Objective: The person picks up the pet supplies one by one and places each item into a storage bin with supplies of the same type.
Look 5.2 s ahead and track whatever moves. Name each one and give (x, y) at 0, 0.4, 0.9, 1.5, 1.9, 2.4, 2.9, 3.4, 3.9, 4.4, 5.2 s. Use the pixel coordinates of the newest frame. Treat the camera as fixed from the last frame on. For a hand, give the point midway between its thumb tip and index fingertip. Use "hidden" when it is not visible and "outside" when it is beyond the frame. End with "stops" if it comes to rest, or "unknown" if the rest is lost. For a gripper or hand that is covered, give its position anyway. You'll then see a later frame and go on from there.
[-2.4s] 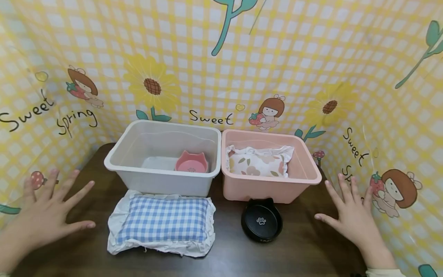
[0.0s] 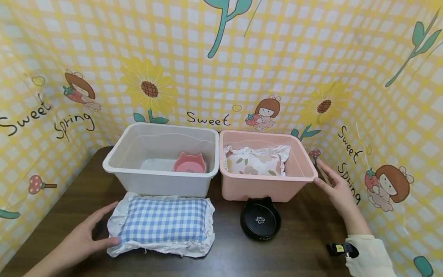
blue gingham pillow with white ruffle: (164, 222) (164, 221) (166, 223) (165, 224) (161, 227) (164, 222) (166, 213) (170, 197) (179, 178) (195, 162) (220, 150)
left hand: (114, 218) (122, 221) (124, 227) (122, 228) (116, 225) (113, 220) (110, 208) (110, 191) (120, 171) (140, 154) (174, 138)

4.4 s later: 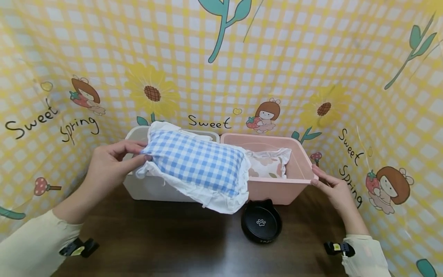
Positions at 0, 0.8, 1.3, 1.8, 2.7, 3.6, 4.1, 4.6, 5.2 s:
blue gingham pillow with white ruffle: (195, 163) (220, 152) (232, 146) (242, 142) (259, 143) (267, 152) (265, 158) (263, 165) (263, 164)
left hand: (142, 155) (175, 140) (189, 134) (202, 131) (224, 135) (240, 146) (240, 156) (236, 153) (235, 162)

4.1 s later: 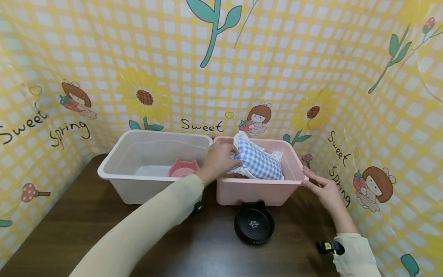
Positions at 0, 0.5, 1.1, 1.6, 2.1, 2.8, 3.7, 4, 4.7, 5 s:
black pet bowl with paw print: (254, 224) (254, 224) (254, 224) (254, 224) (254, 224) (254, 224) (253, 223) (253, 223) (253, 231) (248, 237)
left hand: (233, 158) (229, 155) (227, 165) (231, 185) (231, 199) (231, 206) (236, 206) (236, 206) (237, 209) (237, 211)

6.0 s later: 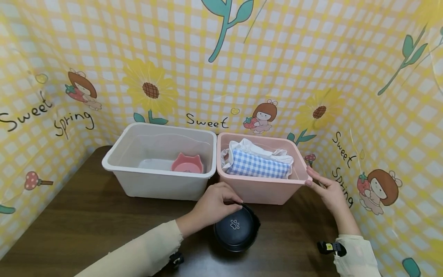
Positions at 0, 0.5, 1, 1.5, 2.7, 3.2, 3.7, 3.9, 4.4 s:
black pet bowl with paw print: (235, 226) (226, 217) (212, 200) (199, 184) (160, 148) (150, 148) (148, 153) (148, 156) (148, 161)
left hand: (235, 203) (225, 194) (212, 178) (200, 164) (156, 126) (146, 129) (144, 135) (146, 139) (146, 147)

